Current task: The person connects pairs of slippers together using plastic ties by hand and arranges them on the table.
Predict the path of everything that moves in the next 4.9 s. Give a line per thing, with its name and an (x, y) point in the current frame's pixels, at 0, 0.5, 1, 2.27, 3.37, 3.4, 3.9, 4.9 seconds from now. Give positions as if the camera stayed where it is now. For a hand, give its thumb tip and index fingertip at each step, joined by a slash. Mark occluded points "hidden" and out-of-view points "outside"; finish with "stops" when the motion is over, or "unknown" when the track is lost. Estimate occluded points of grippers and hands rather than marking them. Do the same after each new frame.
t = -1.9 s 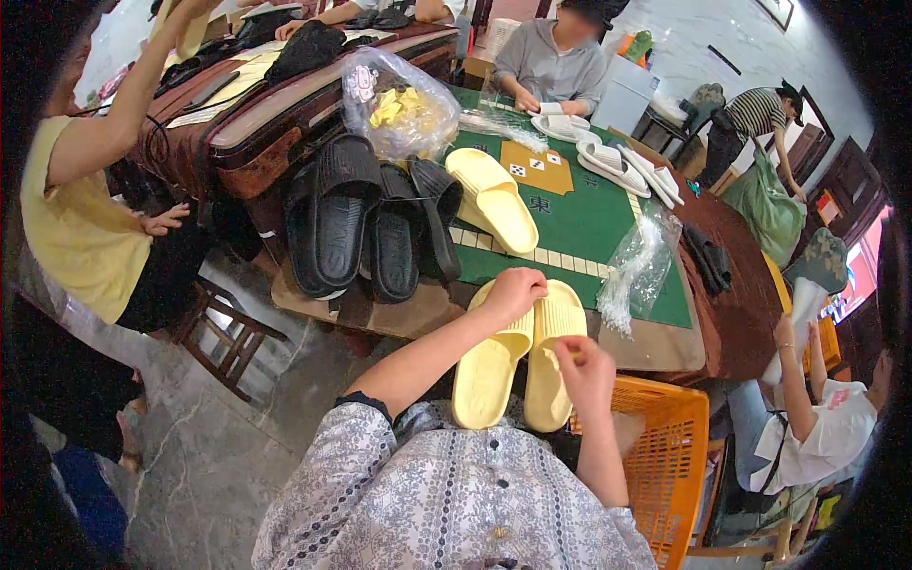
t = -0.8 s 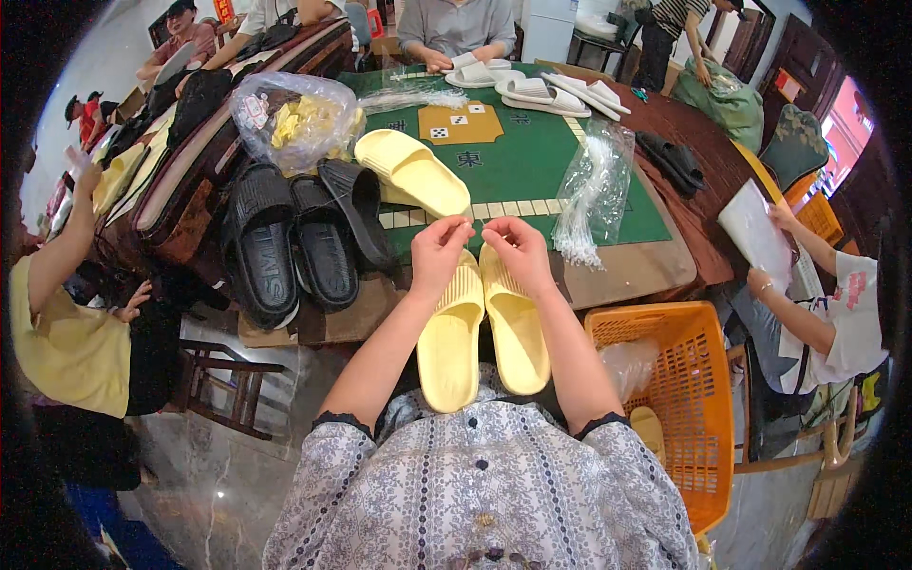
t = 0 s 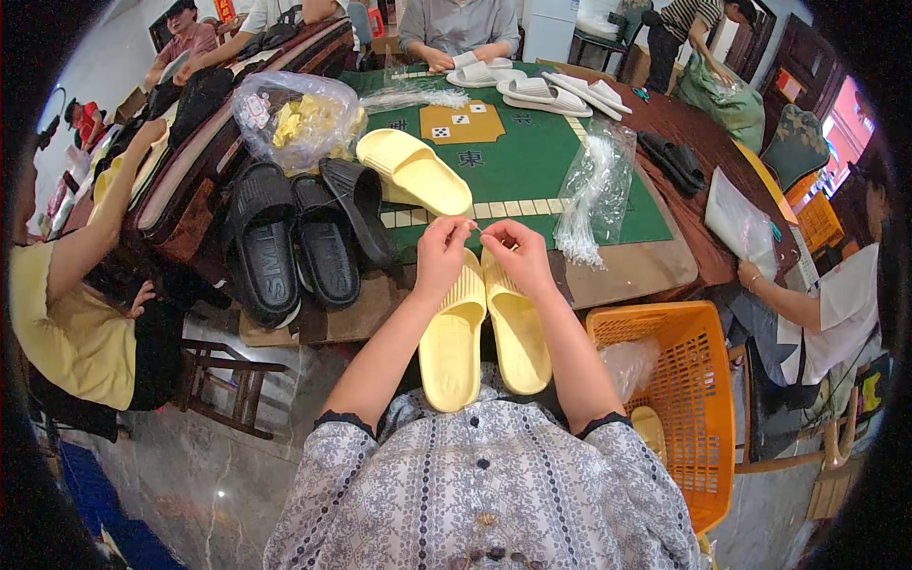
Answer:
yellow slipper: (452, 335) (452, 335) (452, 335) (452, 335) (413, 282) (405, 277) (239, 160) (243, 180)
yellow slipper: (517, 322) (517, 322) (517, 322) (517, 322) (474, 322) (468, 315) (298, 171) (318, 185)
left hand: (465, 226)/(470, 225) (465, 226)/(470, 226) (465, 226)/(469, 226) (477, 236)/(475, 235) (458, 302)/(461, 271) (451, 300)/(455, 268) (274, 146)/(264, 114) (641, 480)/(638, 389)
right hand: (484, 239)/(488, 236) (485, 240)/(487, 237) (486, 240)/(488, 238) (489, 239)/(490, 236) (537, 251)/(525, 247) (540, 257)/(525, 248) (593, 320)/(586, 314) (590, 443)/(614, 446)

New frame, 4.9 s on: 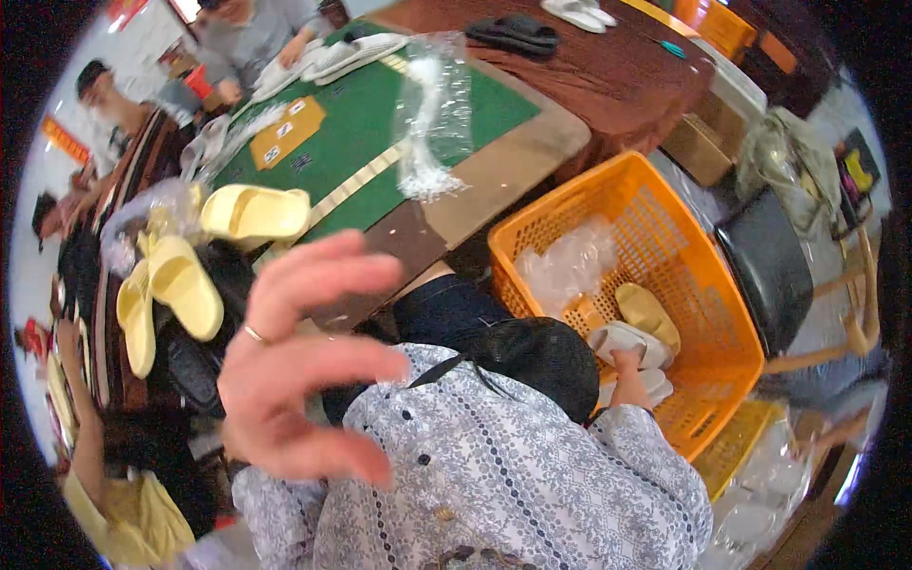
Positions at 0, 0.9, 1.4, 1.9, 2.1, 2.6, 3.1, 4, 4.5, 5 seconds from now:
white slipper: (636, 388) (698, 271) (300, 306) (319, 290) (328, 308) (336, 318) (342, 312) (309, 313) (309, 313) (321, 314)
white slipper: (631, 345) (664, 277) (269, 281) (362, 249) (387, 237) (334, 282) (333, 273) stops
thin plastic tie: hidden hidden hidden hidden hidden hidden hidden (417, 249) (359, 340) (381, 314)
left hand: (393, 496)/(378, 365) outside/(271, 569) (301, 292)/(249, 256) (321, 284)/(289, 262) (324, 298)/(310, 259) (328, 291)/(323, 262) (334, 280)/(322, 254) (377, 296)/(366, 266) (353, 338)/(349, 334) (296, 282)/(289, 272)
right hand: (612, 350)/(639, 342) (681, 281)/(681, 279) (404, 286)/(402, 265) (430, 271)/(426, 260) (462, 253)/(453, 243) (387, 283)/(354, 271) (397, 244)/(388, 237) (426, 267)/(441, 266) (373, 348)/(363, 333) (390, 310)/(399, 309)

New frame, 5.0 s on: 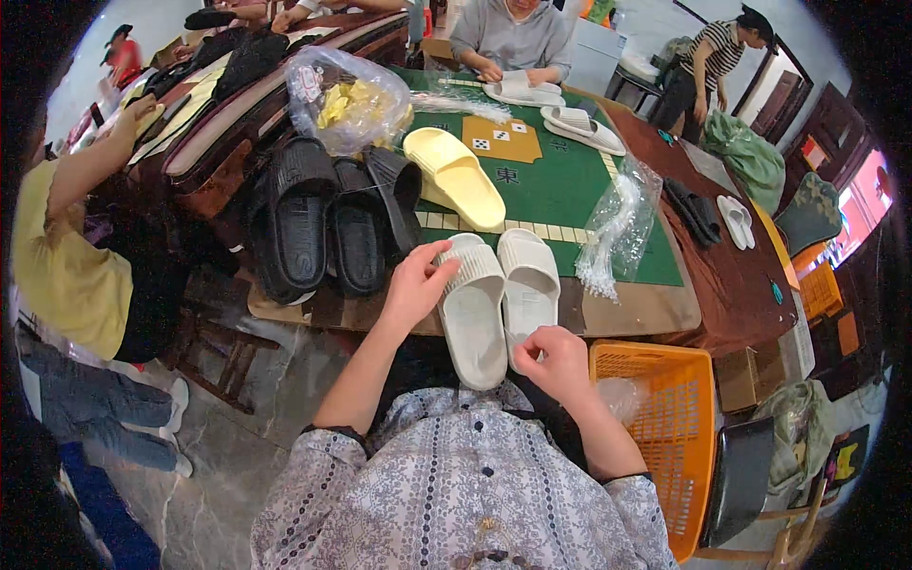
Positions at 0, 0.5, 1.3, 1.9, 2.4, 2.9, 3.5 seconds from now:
white slipper: (472, 311) (473, 316) (483, 305) (481, 322) (477, 332) stops
white slipper: (529, 296) (529, 296) (529, 296) (529, 296) (529, 296) (554, 315) (533, 338)
thin plastic tie: (513, 346) (480, 293) (509, 312) (587, 320) (535, 287) (535, 270) (523, 250)
left hand: (456, 262)/(448, 246) (469, 253)/(456, 257) (470, 215)/(472, 205) (477, 233)/(480, 228) (523, 235)/(524, 232) (534, 265)/(536, 265) (513, 229)/(516, 228)
right hand: (523, 349)/(531, 353) (484, 297)/(494, 308) (522, 327)/(524, 326) (636, 329)/(636, 329) (547, 302)/(557, 289) (546, 304)/(577, 266) (540, 265)/(544, 257)

